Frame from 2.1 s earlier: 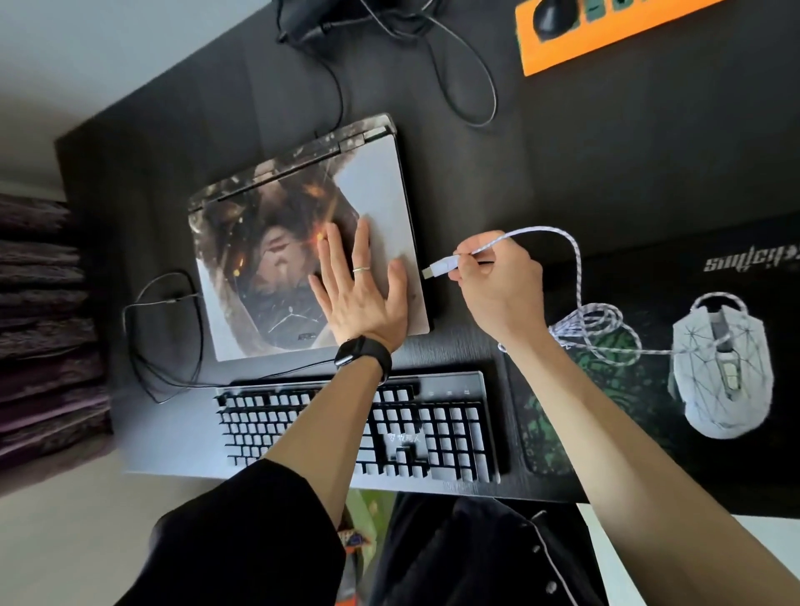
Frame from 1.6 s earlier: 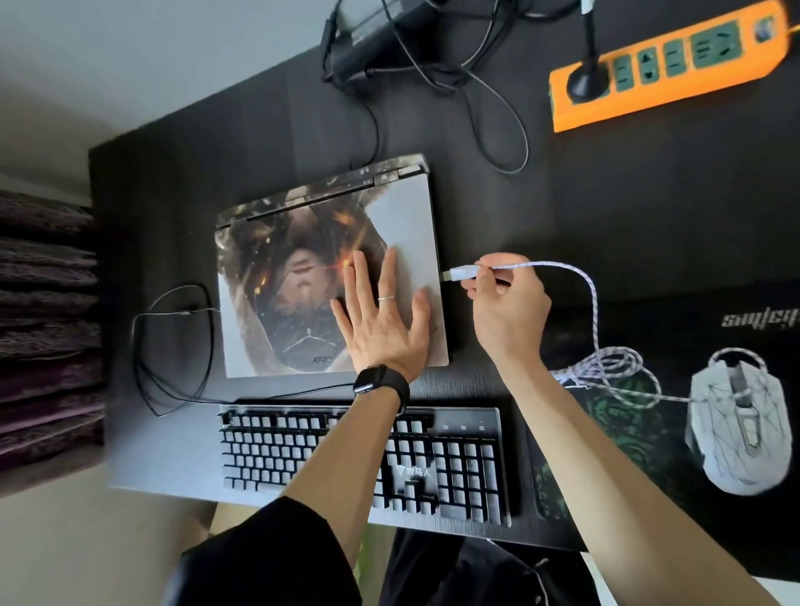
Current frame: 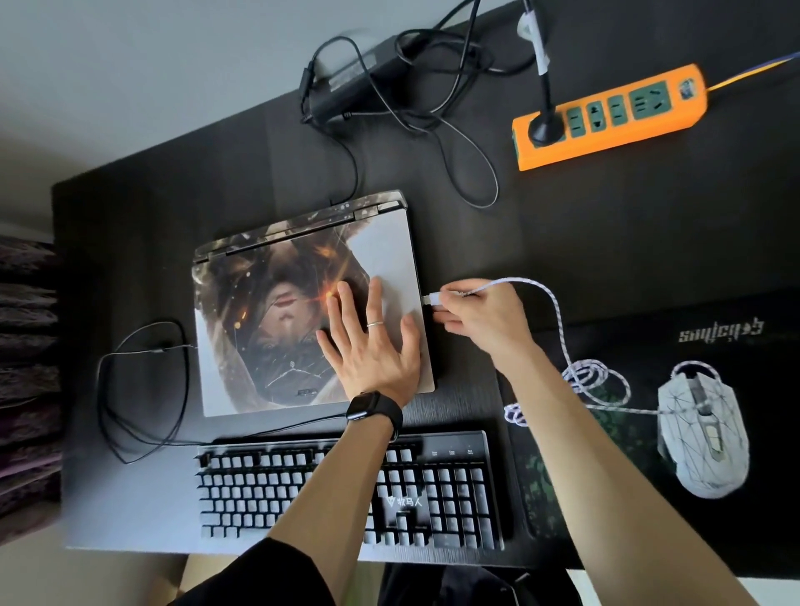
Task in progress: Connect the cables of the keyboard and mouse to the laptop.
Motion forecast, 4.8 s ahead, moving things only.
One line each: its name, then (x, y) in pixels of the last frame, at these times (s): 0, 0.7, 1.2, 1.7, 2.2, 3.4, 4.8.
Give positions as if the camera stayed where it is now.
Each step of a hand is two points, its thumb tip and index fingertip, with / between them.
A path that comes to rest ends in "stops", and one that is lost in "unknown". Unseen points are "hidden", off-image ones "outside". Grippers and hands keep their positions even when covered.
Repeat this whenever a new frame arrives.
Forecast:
left hand: (404, 318)/(371, 284) (405, 320)/(373, 285) (406, 321)/(372, 286) (406, 318)/(372, 284) (405, 319)/(371, 285) (404, 319)/(372, 285) (404, 277)/(372, 250)
right hand: (443, 295)/(438, 291) (449, 294)/(446, 288) (449, 292)/(444, 306) (440, 279)/(436, 296) (442, 283)/(434, 301) (441, 300)/(441, 300) (448, 297)/(455, 298)

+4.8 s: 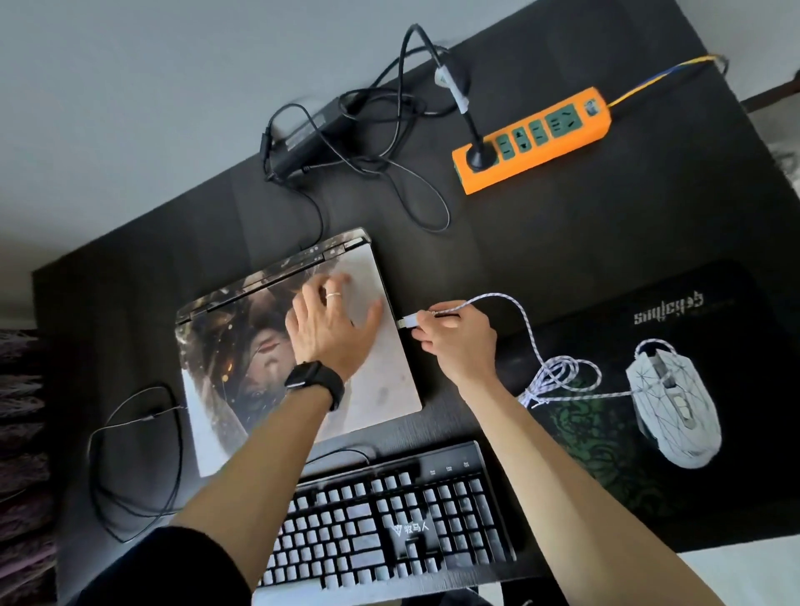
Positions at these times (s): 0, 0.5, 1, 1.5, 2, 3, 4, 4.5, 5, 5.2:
white USB plug with braided cable: (409, 321) (422, 325) (415, 318) (354, 326) (352, 325) (389, 326) (367, 328) (402, 321) (413, 318) (413, 318)
laptop with illustrated lid: (294, 352) (303, 351) (302, 348) (275, 352) (269, 351) (269, 354) (277, 358) (287, 352) stops
left hand: (378, 303)/(345, 283) (420, 276)/(390, 288) (403, 263)/(364, 283) (340, 243)/(313, 281) (341, 239)/(315, 276) (350, 242)/(325, 276) (356, 246)/(332, 282) (396, 258)/(371, 285) (405, 277)/(387, 289) (392, 283)/(386, 287)
right hand: (421, 315)/(428, 315) (437, 319)/(444, 320) (436, 313)/(435, 313) (376, 308)/(371, 312) (368, 303)/(367, 306) (386, 315)/(388, 324) (353, 304)/(363, 336) (406, 311)/(404, 319) (462, 356)/(457, 361) (476, 378)/(470, 377)

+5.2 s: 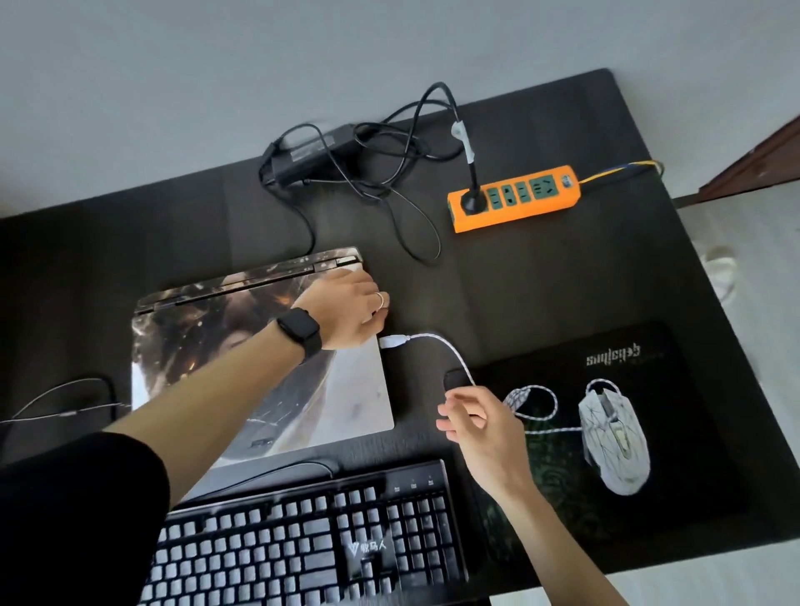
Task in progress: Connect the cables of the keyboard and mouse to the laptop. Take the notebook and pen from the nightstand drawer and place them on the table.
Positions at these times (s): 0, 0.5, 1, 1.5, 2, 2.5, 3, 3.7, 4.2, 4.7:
white computer mouse: (615, 440) (609, 427) (609, 443) (607, 435) (621, 447) (621, 494) outside hidden hidden hidden
left hand: (381, 302)/(372, 305) (473, 492)/(451, 426) (435, 600)/(450, 514) (448, 575)/(457, 495) (443, 577)/(452, 498) (401, 555)/(411, 494) outside unknown
right hand: (450, 400)/(445, 399) (569, 458)/(610, 419) (580, 472)/(611, 418) (571, 444)/(621, 402) (561, 417)/(606, 362) (536, 494)/(548, 452) outside unknown

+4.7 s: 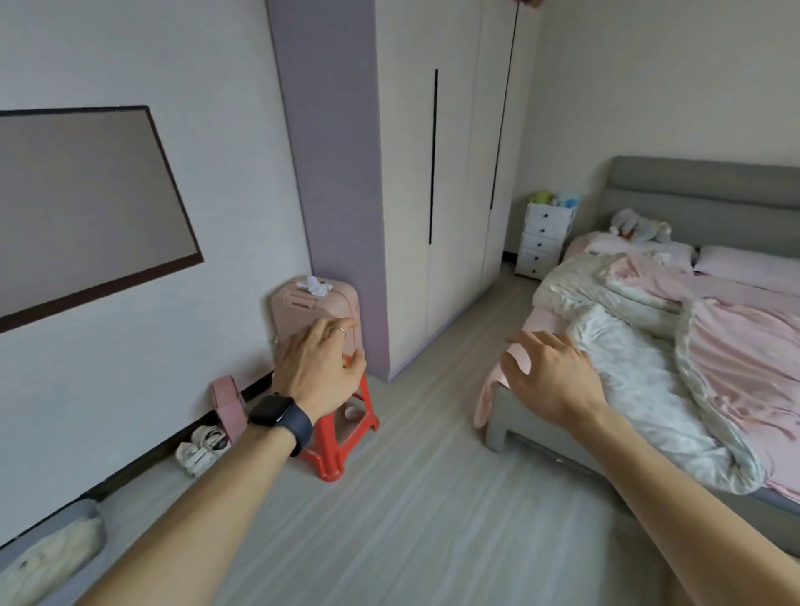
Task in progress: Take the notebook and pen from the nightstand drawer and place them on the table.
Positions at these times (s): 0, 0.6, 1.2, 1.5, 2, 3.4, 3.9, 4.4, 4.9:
left hand: (356, 352)/(352, 327) (411, 228)/(408, 224) (459, 193)/(460, 194) (481, 184)/(481, 185) (511, 181)/(511, 184) (546, 206)/(544, 209) (547, 215)/(548, 217) (543, 218)/(543, 223) (542, 220)/(543, 219)
right hand: (507, 356)/(507, 341) (485, 236)/(484, 238) (502, 202)/(502, 204) (521, 186)/(520, 187) (541, 182)/(541, 185) (558, 204)/(563, 202) (559, 215)/(564, 207) stops

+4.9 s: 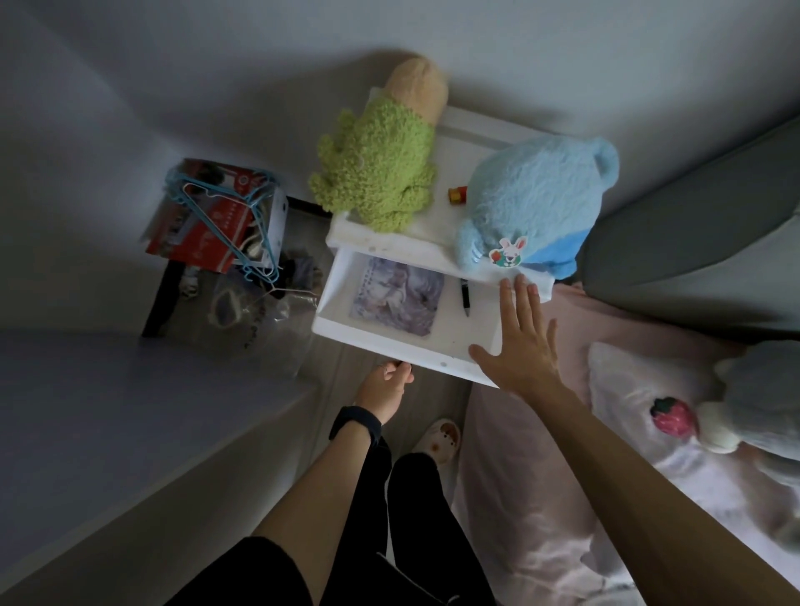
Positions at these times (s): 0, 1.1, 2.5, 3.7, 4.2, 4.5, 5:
white plastic drawer with black knob: (412, 315) (424, 329) (424, 329) (434, 318) (436, 307) (433, 294) (439, 278)
purple illustrated notebook: (398, 296) (398, 296) (394, 308) (262, 422) (266, 379) (231, 363) (265, 352)
black pen: (465, 295) (465, 295) (444, 302) (451, 479) (439, 432) (411, 396) (414, 321)
left hand: (407, 361)/(412, 373) (390, 312)/(375, 295) (379, 302)/(366, 323) (250, 384)/(256, 399) (251, 357)/(256, 371) (217, 349)/(229, 361) (257, 342)/(264, 371)
right hand: (472, 344)/(511, 280) (454, 328)/(472, 311) (454, 316)/(466, 317) (436, 408)/(431, 399) (431, 388)/(430, 389) (407, 361)/(410, 347) (425, 310)/(429, 301)

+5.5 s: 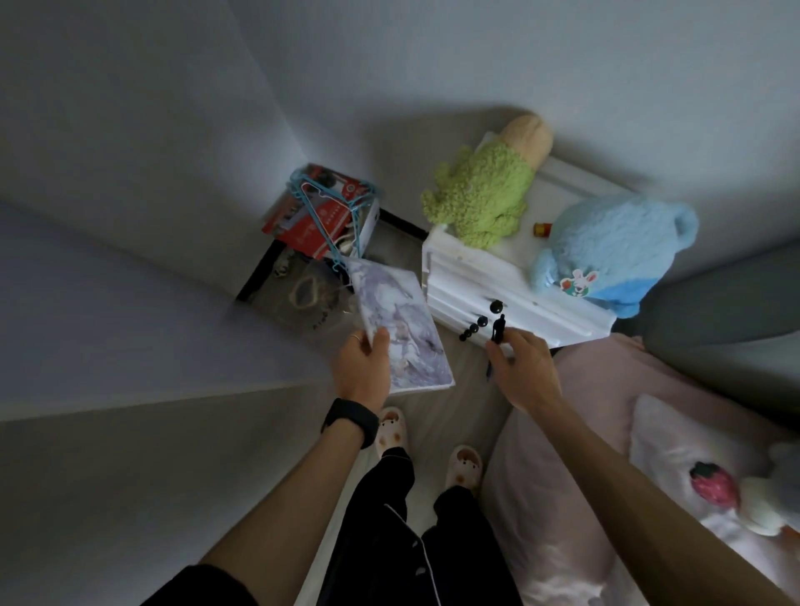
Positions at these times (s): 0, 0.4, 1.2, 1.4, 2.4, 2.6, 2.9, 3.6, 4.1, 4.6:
purple illustrated notebook: (400, 327) (416, 401) outside outside outside hidden hidden hidden hidden hidden
black pen: (495, 342) (488, 381) outside outside outside hidden hidden hidden hidden hidden
left hand: (384, 327)/(384, 350) (397, 398)/(393, 434) outside outside unknown
right hand: (491, 345)/(496, 348) (482, 381)/(486, 389) outside outside outside unknown

